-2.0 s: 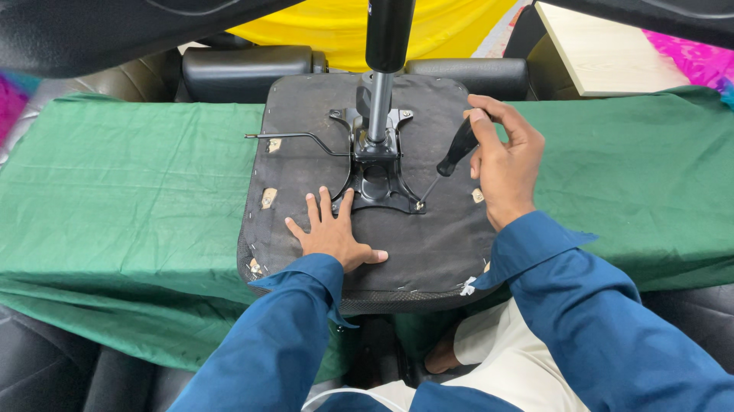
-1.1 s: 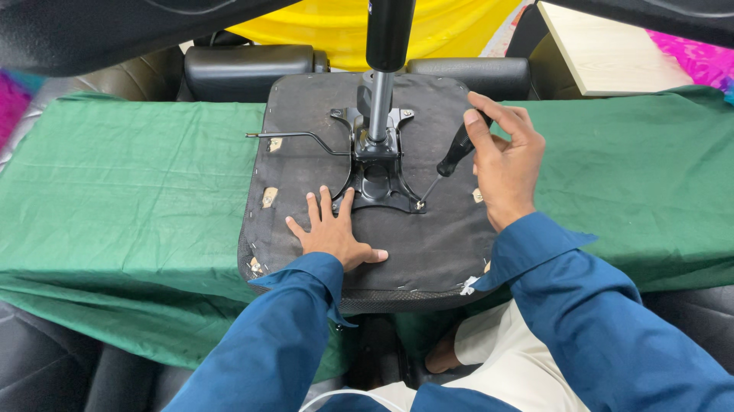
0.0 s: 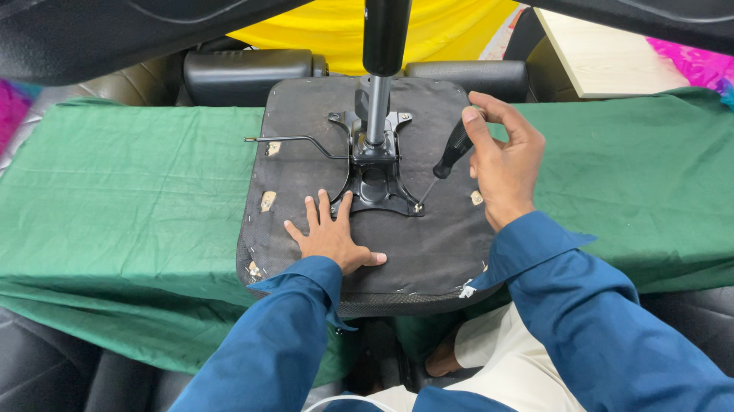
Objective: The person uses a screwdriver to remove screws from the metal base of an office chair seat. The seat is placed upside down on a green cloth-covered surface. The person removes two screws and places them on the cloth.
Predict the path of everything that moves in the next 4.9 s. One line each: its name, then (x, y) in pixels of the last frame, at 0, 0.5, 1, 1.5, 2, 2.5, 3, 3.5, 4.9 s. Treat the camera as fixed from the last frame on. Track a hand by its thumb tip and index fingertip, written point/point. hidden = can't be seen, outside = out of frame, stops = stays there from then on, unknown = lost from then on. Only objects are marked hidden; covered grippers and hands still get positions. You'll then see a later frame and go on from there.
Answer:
right hand: (467, 116)/(470, 103) (467, 115)/(469, 104) (468, 115)/(468, 106) (467, 113)/(468, 105) (469, 112)/(470, 106) (477, 110)/(474, 106) (492, 119)/(478, 106) (478, 116)/(478, 101) (470, 111)/(467, 103)

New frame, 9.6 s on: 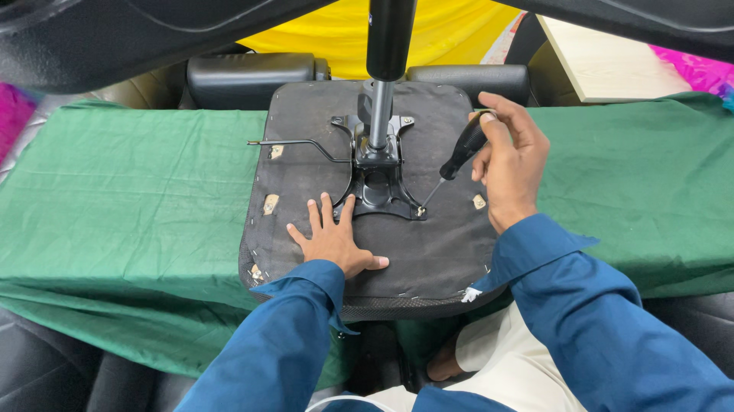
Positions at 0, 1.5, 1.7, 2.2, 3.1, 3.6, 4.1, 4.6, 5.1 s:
right hand: (485, 119)/(478, 105) (475, 117)/(475, 107) (485, 119)/(476, 108) (486, 117)/(482, 105) (479, 111)/(482, 99) (480, 114)/(479, 104) (477, 116)/(477, 107) (503, 122)/(485, 109) (500, 126)/(493, 99)

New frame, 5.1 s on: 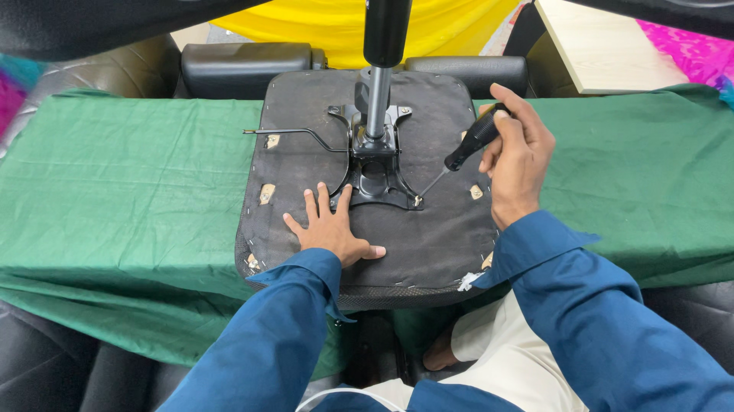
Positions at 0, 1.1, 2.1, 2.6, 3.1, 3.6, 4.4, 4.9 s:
black-handled screwdriver: (460, 154) (437, 170) (431, 163) stops
right hand: (499, 114)/(491, 87) (443, 205)/(453, 194) (411, 203)/(413, 195) (412, 200)/(412, 194) (413, 201)/(417, 198) (411, 200)/(416, 199) (415, 203)/(415, 198) (420, 206)/(413, 200)

